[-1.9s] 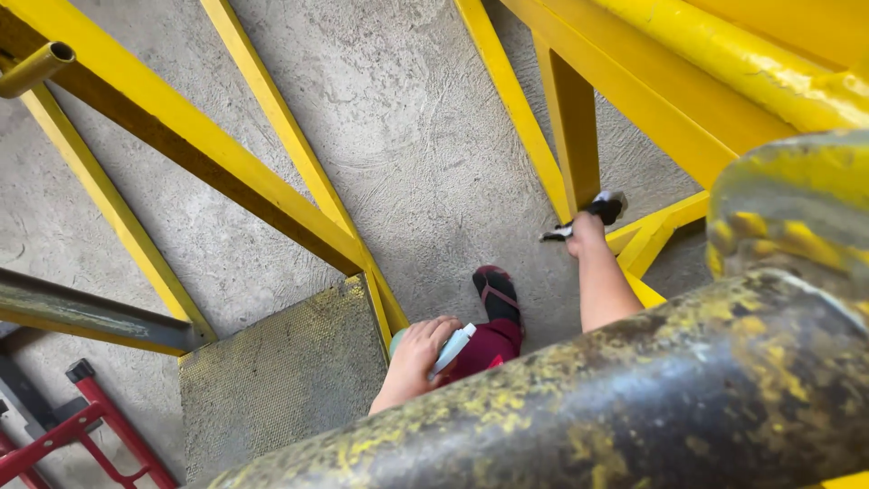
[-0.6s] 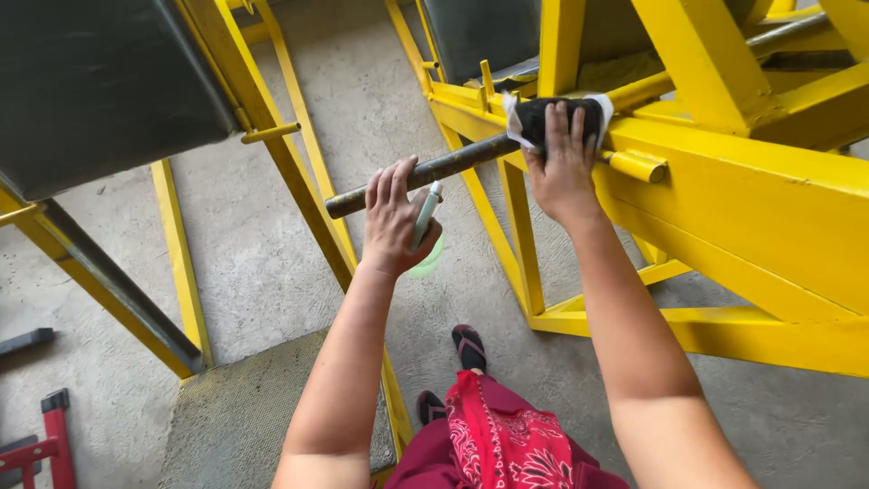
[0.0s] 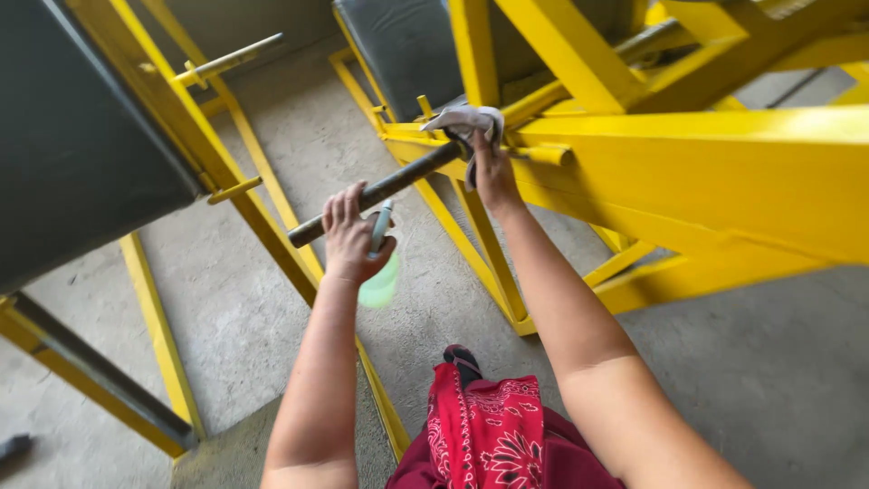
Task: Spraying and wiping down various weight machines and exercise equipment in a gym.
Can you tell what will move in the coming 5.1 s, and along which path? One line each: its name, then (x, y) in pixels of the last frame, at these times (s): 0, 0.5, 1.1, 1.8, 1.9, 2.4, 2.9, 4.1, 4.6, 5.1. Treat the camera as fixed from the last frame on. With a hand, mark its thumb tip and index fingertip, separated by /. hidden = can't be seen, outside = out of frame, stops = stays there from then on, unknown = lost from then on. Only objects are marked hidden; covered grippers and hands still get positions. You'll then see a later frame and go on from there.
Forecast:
pale green spray bottle: (379, 261) (479, 383) outside outside outside outside outside outside outside outside
black and white cleaning cloth: (470, 130) (536, 341) outside outside outside outside outside outside outside outside
left hand: (386, 239)/(385, 223) (501, 379)/(494, 355) outside/(683, 487) outside outside outside outside outside outside outside
right hand: (478, 135)/(466, 161) (563, 337)/(527, 328) outside/(709, 474) outside outside outside outside outside outside outside

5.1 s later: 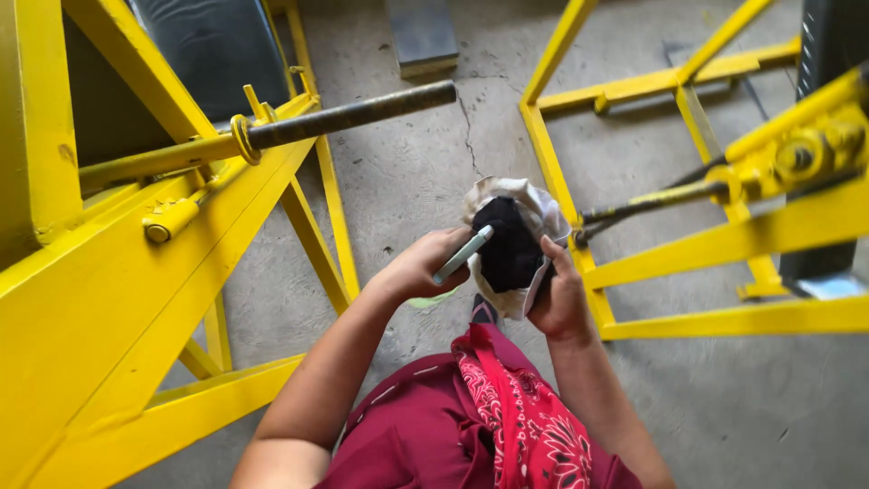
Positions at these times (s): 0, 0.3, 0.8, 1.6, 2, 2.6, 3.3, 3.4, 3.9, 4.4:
pale green spray bottle: (445, 274) (523, 181) (572, 13) (428, 8) (391, 25) (361, 32) (371, 45) (369, 41) outside outside
black and white cleaning cloth: (513, 244) (588, 152) outside outside outside outside (373, 3) (369, 3) outside outside
left hand: (469, 268)/(477, 244) (543, 179)/(542, 156) (599, 9)/outside (446, 2)/outside (401, 8)/outside (372, 22)/(352, 13) (379, 39)/(361, 35) (378, 38)/(355, 22) outside outside
right hand: (546, 237)/(518, 223) (627, 143)/(596, 131) outside outside outside outside outside/(362, 1) outside/(361, 2) outside outside

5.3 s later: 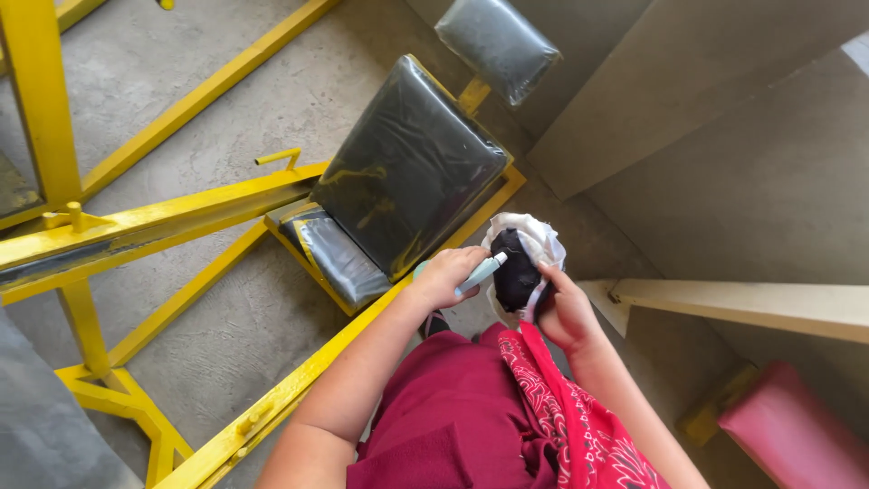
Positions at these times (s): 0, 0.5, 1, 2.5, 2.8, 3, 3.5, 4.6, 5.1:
pale green spray bottle: (464, 278) (433, 217) (483, 118) (469, 132) (464, 161) (463, 169) (452, 198) (418, 249) (416, 262)
black and white cleaning cloth: (521, 265) (524, 158) (527, 16) hidden (464, 25) (469, 136) (417, 100) (382, 162) (367, 217)
left hand: (474, 292)/(489, 258) (448, 219)/(442, 189) (495, 122)/(483, 93) (475, 128)/(462, 122) (466, 160)/(457, 161) (468, 167)/(454, 159) (454, 194)/(441, 191) (419, 244)/(407, 242) (417, 256)/(406, 255)
right hand: (544, 262)/(520, 255) (538, 140)/(518, 148) (516, 58)/(511, 27) unknown

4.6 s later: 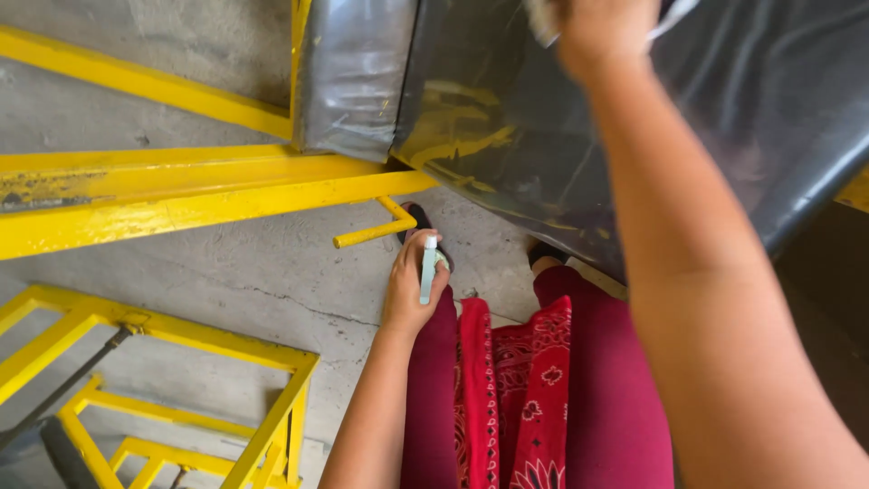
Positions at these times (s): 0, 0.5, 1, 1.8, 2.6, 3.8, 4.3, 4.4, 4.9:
pale green spray bottle: (429, 273) (409, 264) (414, 281) (367, 397) outside outside outside outside hidden
black and white cleaning cloth: (608, 14) (465, 42) outside (472, 323) outside hidden hidden hidden hidden
left hand: (441, 263)/(433, 238) (422, 256)/(412, 232) (426, 277)/(419, 249) (377, 404)/(380, 355) outside outside/(218, 458) outside/(179, 433) outside unknown
right hand: (545, 33)/(545, 18) (445, 83)/(426, 56) (698, 6)/outside (504, 301)/(471, 295) outside unknown

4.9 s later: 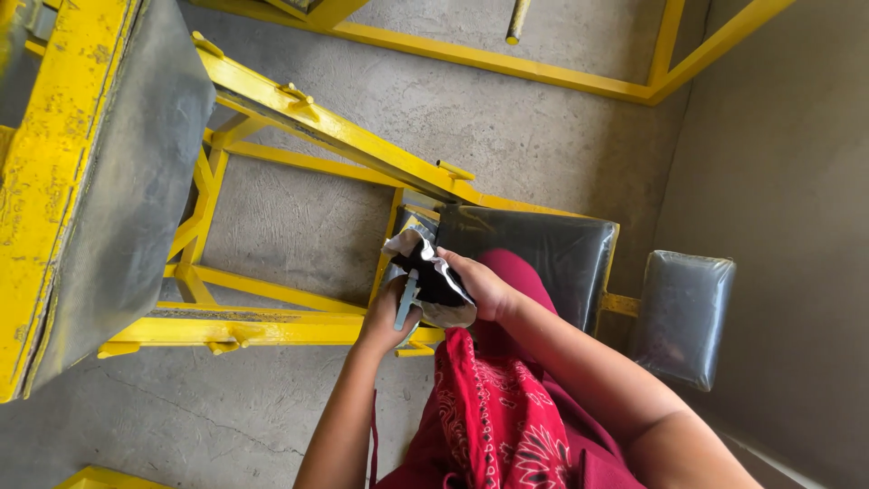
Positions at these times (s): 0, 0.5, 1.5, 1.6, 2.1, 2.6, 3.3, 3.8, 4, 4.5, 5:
pale green spray bottle: (405, 307) (410, 303) outside outside outside outside outside outside outside outside outside
black and white cleaning cloth: (432, 276) (437, 258) outside outside outside outside outside outside outside outside outside
left hand: (420, 308)/(413, 280) (426, 297)/(418, 275) outside outside outside outside outside outside outside outside outside
right hand: (444, 249)/(425, 265) (449, 229)/(432, 246) outside outside outside outside outside outside outside outside outside

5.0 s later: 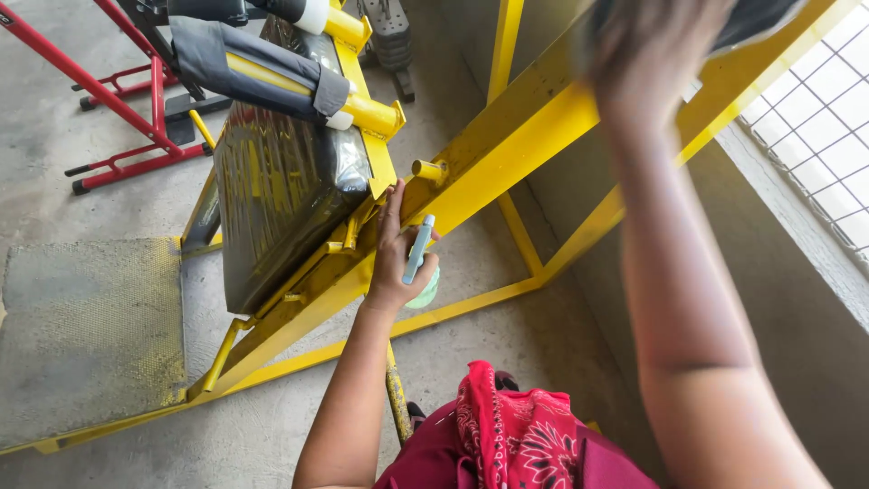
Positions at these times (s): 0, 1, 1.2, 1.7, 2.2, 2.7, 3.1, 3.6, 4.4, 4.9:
pale green spray bottle: (421, 266) (444, 243) (441, 248) (450, 245) (451, 253) (433, 346) (379, 347) (317, 363) (289, 385) (282, 395)
black and white cleaning cloth: (706, 20) (688, 22) (550, 100) (560, 91) (570, 84) (431, 302) (370, 222) (390, 205) (300, 363) (335, 263)
left hand: (429, 249)/(431, 240) (451, 230)/(456, 211) (449, 234)/(454, 215) (455, 230)/(463, 216) (458, 237)/(459, 222) (447, 320)/(430, 297) (394, 335)/(392, 322) (326, 357)/(332, 344) (301, 380)/(299, 353) (292, 387)/(291, 370)
right hand: (639, 22)/outside (611, 29)/outside (496, 149)/(521, 101) outside (499, 142)/(500, 101) (431, 279)/(422, 281) (382, 234)/(367, 212) (356, 247)/(354, 204) (301, 337)/(301, 341) (323, 297)/(312, 266)

